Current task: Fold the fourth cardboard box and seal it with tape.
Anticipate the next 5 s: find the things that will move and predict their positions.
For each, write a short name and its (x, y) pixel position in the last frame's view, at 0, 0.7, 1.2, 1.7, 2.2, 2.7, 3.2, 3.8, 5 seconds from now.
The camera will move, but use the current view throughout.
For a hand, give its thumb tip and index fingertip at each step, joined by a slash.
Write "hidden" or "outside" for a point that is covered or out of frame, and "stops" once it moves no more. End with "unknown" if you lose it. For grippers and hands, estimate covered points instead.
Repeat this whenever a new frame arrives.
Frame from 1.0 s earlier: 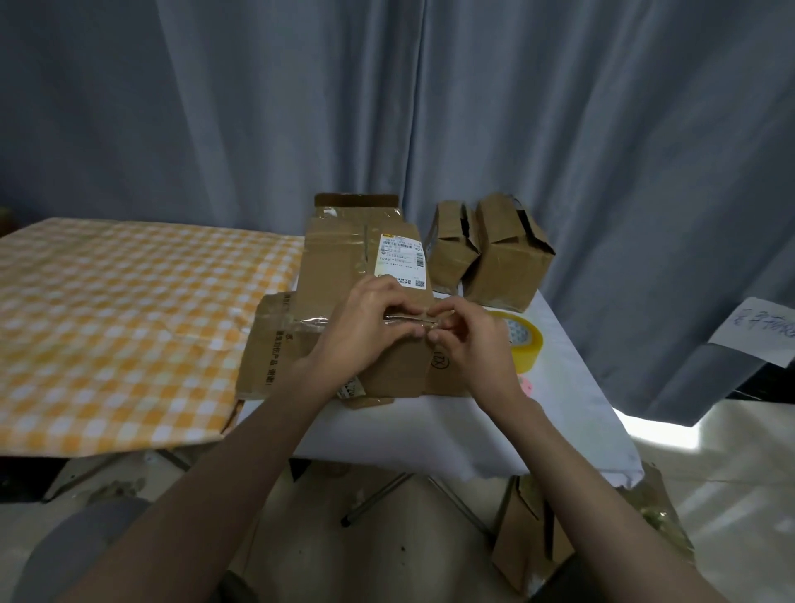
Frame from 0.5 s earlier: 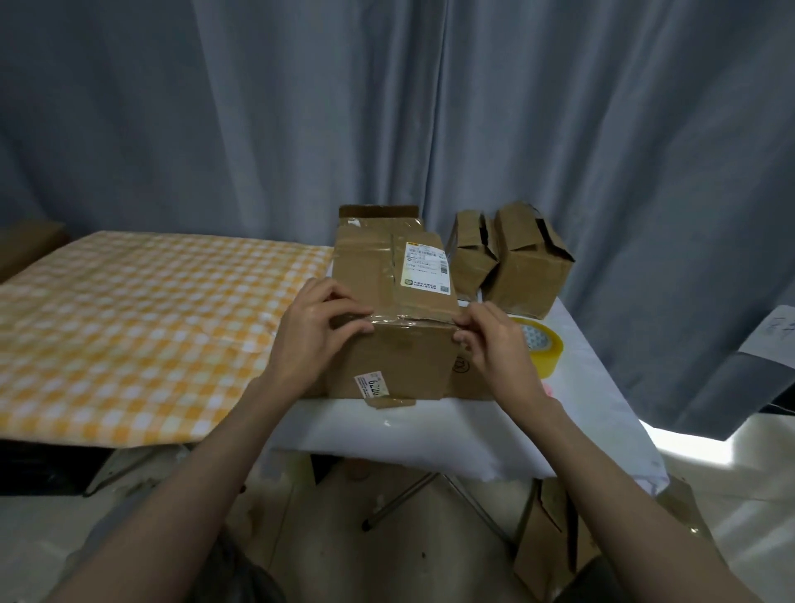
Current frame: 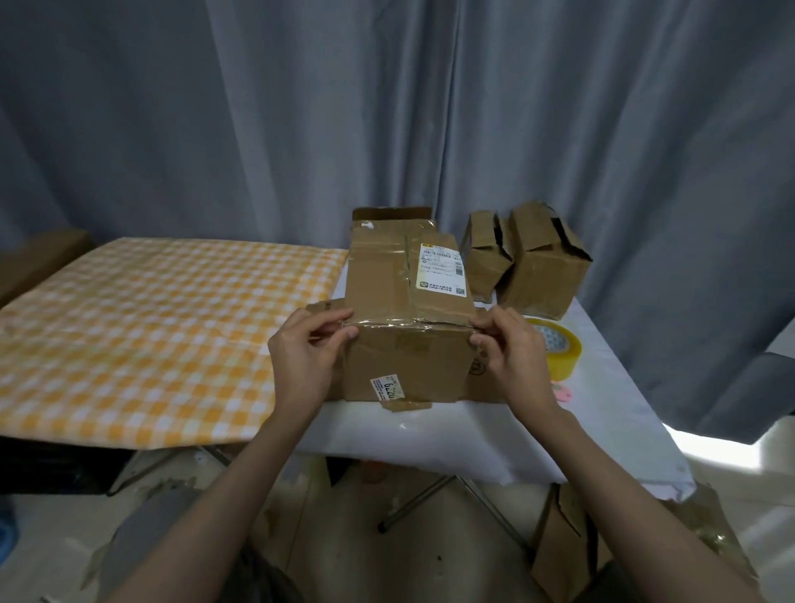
left hand: (353, 327)/(348, 307) (339, 333)/(342, 312) (343, 333)/(336, 334) (401, 346)/(410, 318) (356, 306)/(365, 280) (388, 285)/(402, 277) (437, 251)/(411, 226) (392, 242)/(362, 228) (345, 249)/(354, 286)
right hand: (481, 337)/(478, 329) (476, 341)/(473, 322) (472, 332)/(472, 335) (434, 335)/(422, 320) (465, 323)/(469, 300) (466, 330)/(463, 309) (464, 328)/(464, 310) (475, 317)/(479, 291) (508, 289)/(480, 303)

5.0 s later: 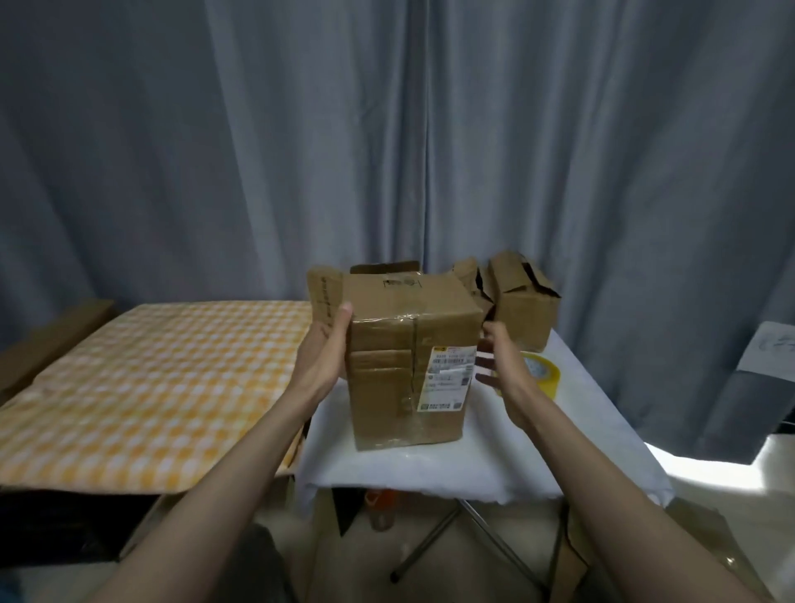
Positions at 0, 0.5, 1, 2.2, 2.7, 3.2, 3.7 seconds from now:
brown cardboard box with taped bottom: (407, 354) (421, 281) (412, 383) (408, 377) (346, 344) (295, 297) (306, 296)
left hand: (350, 301)/(358, 330) (366, 321)/(359, 290) (372, 426)/(369, 428) (392, 352)/(377, 332) (325, 301)/(308, 298) (278, 260)/(264, 264) (288, 270)/(279, 265)
right hand: (482, 324)/(461, 337) (479, 319)/(493, 285) (467, 393)/(478, 406) (435, 355)/(437, 338) (376, 300)/(388, 296) (326, 263)/(329, 257) (336, 273)/(343, 268)

